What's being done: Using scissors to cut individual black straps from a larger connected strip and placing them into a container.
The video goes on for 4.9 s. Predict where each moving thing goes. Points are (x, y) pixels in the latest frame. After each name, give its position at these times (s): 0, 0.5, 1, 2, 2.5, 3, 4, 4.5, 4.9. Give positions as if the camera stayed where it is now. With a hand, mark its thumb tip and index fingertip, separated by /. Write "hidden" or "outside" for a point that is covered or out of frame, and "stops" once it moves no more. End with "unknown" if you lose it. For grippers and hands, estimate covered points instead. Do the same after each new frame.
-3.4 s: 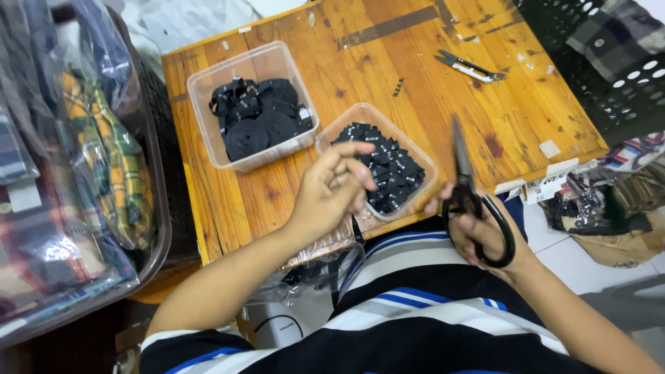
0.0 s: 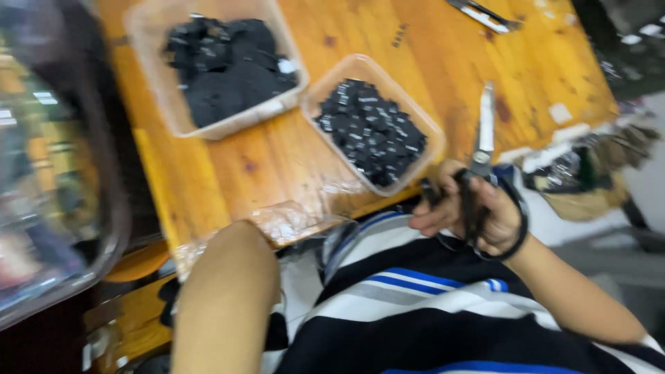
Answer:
large black-handled scissors: (480, 166) (481, 158) (502, 162) (506, 134) (501, 149) (496, 203) (449, 191) (424, 196) (423, 190)
small clear container of cut black pieces: (372, 127) (372, 127) (372, 127) (372, 127) (372, 127) (384, 128) (366, 146) stops
long black label strip: (428, 191) (430, 184) (438, 169) (433, 129) (414, 149) (407, 137) (388, 109) (383, 128) (382, 129)
right hand: (488, 180)/(452, 189) (490, 174)/(455, 184) (446, 189)/(463, 180) (434, 139)/(454, 143) (437, 152)/(460, 150) (433, 253)/(436, 193) (472, 209)/(411, 200) (438, 219)/(395, 205) (432, 207)/(398, 203)

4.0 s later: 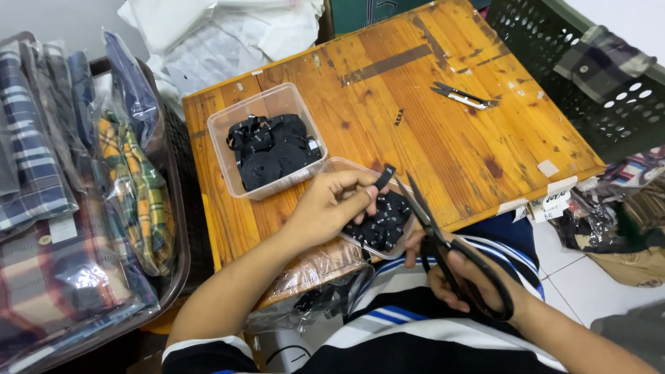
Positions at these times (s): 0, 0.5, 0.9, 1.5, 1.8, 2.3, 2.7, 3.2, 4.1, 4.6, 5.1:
large black-handled scissors: (436, 239) (417, 244) (419, 240) (421, 237) (418, 233) (417, 234) (416, 234) (417, 235) (445, 211) (435, 193) (466, 183)
long black label strip: (382, 180) (379, 193) (379, 194) (380, 191) (381, 191) (383, 192) (384, 191) (382, 192) (390, 205) (403, 210) (409, 205)
left hand: (376, 195)/(385, 195) (374, 200)/(375, 213) (374, 201)/(378, 210) (375, 202)/(384, 204) (374, 201)/(383, 198) (374, 204)/(382, 201) (374, 202)/(382, 204) (374, 203)/(381, 203) (384, 207)/(392, 203) (393, 213)/(395, 198) (404, 237)/(404, 211)
right hand: (453, 252)/(409, 248) (428, 262)/(397, 253) (427, 254)/(401, 252) (431, 246)/(407, 253) (426, 239)/(406, 249) (423, 239)/(408, 252) (421, 237)/(406, 253) (423, 240)/(407, 252) (434, 234)/(418, 218) (394, 224)/(405, 210) (414, 204)/(426, 196)

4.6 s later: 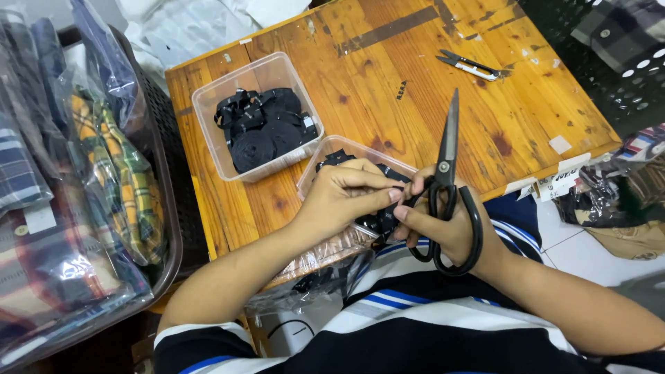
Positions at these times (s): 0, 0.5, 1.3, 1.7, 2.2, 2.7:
large black-handled scissors: (444, 175) (478, 164) (441, 193) (462, 188) (500, 184) (472, 197)
long black label strip: (407, 193) (415, 189) (382, 191) (396, 195) (414, 212) (404, 218)
left hand: (397, 197)/(400, 180) (409, 223)/(409, 194) (394, 184)/(395, 180) (387, 188)/(392, 172) (392, 254)/(404, 235) (404, 238)/(401, 203)
right hand: (398, 209)/(410, 193) (420, 187)/(433, 178) (384, 238)/(410, 204) (396, 222)/(423, 193) (418, 215)/(450, 185) (409, 235)/(444, 196)

